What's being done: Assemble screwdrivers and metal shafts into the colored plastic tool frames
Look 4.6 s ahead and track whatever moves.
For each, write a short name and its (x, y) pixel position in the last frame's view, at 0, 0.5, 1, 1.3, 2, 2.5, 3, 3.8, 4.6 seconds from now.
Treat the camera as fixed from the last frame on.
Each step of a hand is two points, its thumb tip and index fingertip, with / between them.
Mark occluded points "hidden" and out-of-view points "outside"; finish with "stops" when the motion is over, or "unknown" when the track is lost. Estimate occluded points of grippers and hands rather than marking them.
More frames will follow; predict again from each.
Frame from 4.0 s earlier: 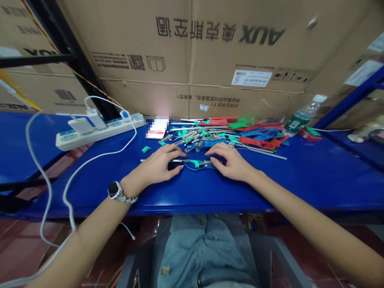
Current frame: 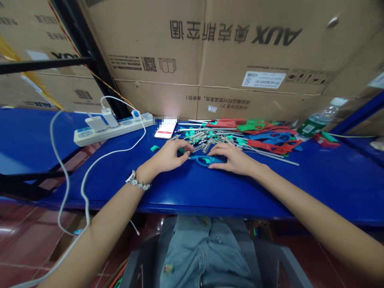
left hand: (188, 153)/(194, 152) (192, 162)/(193, 159) (192, 159)/(191, 160) (191, 161)/(190, 160) (195, 161)/(197, 155) stops
right hand: (208, 168)/(206, 159) (208, 167)/(205, 158) (206, 165)/(205, 160) (204, 167)/(209, 163) (207, 162)/(208, 159) (208, 162)/(207, 158) (207, 163)/(210, 162) (211, 163)/(208, 160) (211, 163)/(217, 166)

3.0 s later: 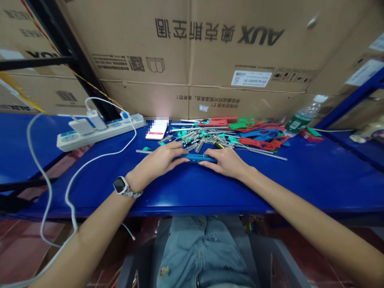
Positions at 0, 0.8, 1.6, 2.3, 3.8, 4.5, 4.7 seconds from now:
blue tool frame with metal shaft: (193, 158) (192, 157) (193, 158) (192, 158) (202, 147) (205, 149) (205, 149)
blue plastic frame cover half: (197, 157) (197, 155) (197, 156) (196, 157) (205, 151) stops
left hand: (189, 159)/(190, 157) (187, 158)/(187, 155) (188, 159)/(188, 157) (189, 160)/(186, 160) (200, 116)/(203, 133) (201, 115)/(200, 127) (203, 114)/(202, 127)
right hand: (200, 163)/(203, 161) (203, 162)/(201, 160) (203, 162)/(210, 165) (204, 162)/(209, 163) (203, 142)/(202, 157) (206, 136)/(205, 158) (207, 138)/(205, 160)

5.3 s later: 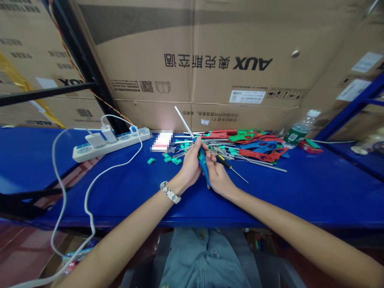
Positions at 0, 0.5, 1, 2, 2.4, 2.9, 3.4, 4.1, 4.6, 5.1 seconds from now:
blue tool frame with metal shaft: (203, 159) (203, 158) (197, 159) (198, 163) (197, 162) (200, 164) (199, 160) (154, 141) (170, 155) (186, 157)
blue plastic frame cover half: (205, 164) (205, 163) hidden hidden hidden (203, 170) (203, 167) (155, 140) hidden hidden
small green plastic collar: hidden hidden hidden hidden hidden hidden hidden (185, 155) (186, 157) (222, 144)
left hand: (209, 136)/(208, 149) (205, 135)/(204, 152) (203, 161)/(199, 157) (200, 164)/(197, 166) (200, 164)/(197, 166) (201, 133)/(199, 148) (201, 135)/(206, 147) (165, 135)/(160, 144) (174, 156)/(171, 156) (190, 158)/(187, 159)
right hand: (206, 156)/(205, 175) (204, 157)/(203, 173) (213, 147)/(213, 153) (205, 158)/(207, 159) (204, 157)/(207, 160) (199, 156)/(197, 167) (199, 160)/(197, 166) (185, 162)/(184, 160) (185, 160)/(188, 159) (221, 138)/(222, 142)

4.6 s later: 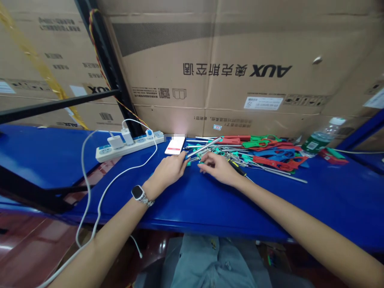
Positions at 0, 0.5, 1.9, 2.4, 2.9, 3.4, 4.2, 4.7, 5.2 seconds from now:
blue tool frame with metal shaft: (184, 159) (199, 161) (220, 162) (217, 163) (219, 165) (216, 160) (219, 155) stops
small green plastic collar: (200, 162) (238, 150) hidden (231, 158) (236, 157) (227, 150) (229, 140) stops
left hand: (188, 160)/(184, 160) (204, 162)/(200, 163) (218, 166)/(220, 156) (217, 168)/(211, 169) (219, 172)/(218, 176) (217, 167)/(217, 170) (233, 172)/(224, 166) (232, 170)/(221, 180) (228, 161)/(222, 177)
right hand: (199, 164)/(201, 164) (238, 145)/(237, 148) (221, 150)/(227, 167) (232, 143)/(240, 163) (239, 141)/(243, 160) (226, 134)/(235, 156) (213, 156)/(212, 157) (220, 150)/(212, 155) (223, 148)/(217, 153)

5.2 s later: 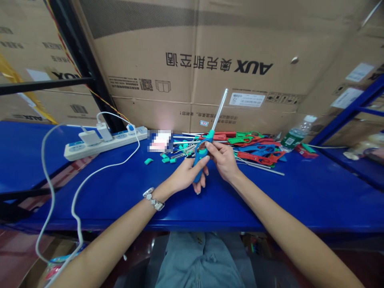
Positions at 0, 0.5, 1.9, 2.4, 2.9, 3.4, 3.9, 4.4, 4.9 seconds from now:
blue tool frame with metal shaft: (201, 153) (203, 155) (201, 165) (199, 167) (197, 176) (193, 175) (192, 176) (195, 175) (191, 175)
blue plastic frame cover half: (199, 158) (201, 160) (204, 164) (202, 166) (200, 175) (198, 175) (196, 176) (198, 174) (194, 175)
left hand: (212, 157)/(206, 173) (215, 163)/(210, 173) (198, 172)/(200, 162) (200, 171)/(201, 165) (195, 180)/(199, 171) (190, 180)/(192, 172) (193, 179)/(194, 174) (195, 176)/(194, 174) (194, 179)/(197, 166)
right hand: (206, 143)/(201, 149) (195, 147)/(196, 150) (208, 168)/(200, 161) (204, 173)/(200, 169) (205, 180)/(195, 173) (206, 180)/(198, 173) (199, 181)/(196, 174) (200, 180)/(196, 171) (201, 180)/(194, 171)

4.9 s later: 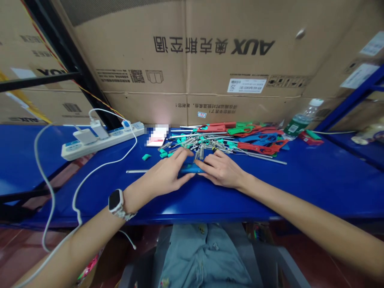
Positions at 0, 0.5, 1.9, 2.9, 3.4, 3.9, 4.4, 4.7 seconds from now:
blue tool frame with metal shaft: (190, 169) (199, 169) (195, 166) (193, 167) (194, 167) (198, 167) stops
blue plastic frame cover half: (193, 168) (201, 168) (200, 164) (197, 166) (200, 166) stops
black and yellow screwdriver: (217, 150) (217, 150) (223, 154) (203, 132) (210, 131) (222, 139) stops
left hand: (193, 173)/(195, 159) (189, 167)/(195, 158) (186, 168)/(189, 162) (203, 169)/(189, 164) (201, 166)/(189, 164) (197, 162)/(189, 165) stops
right hand: (199, 173)/(192, 164) (205, 170)/(199, 158) (220, 158)/(225, 153) (190, 134)/(196, 137) (194, 133)/(201, 135) (207, 140)/(211, 141) stops

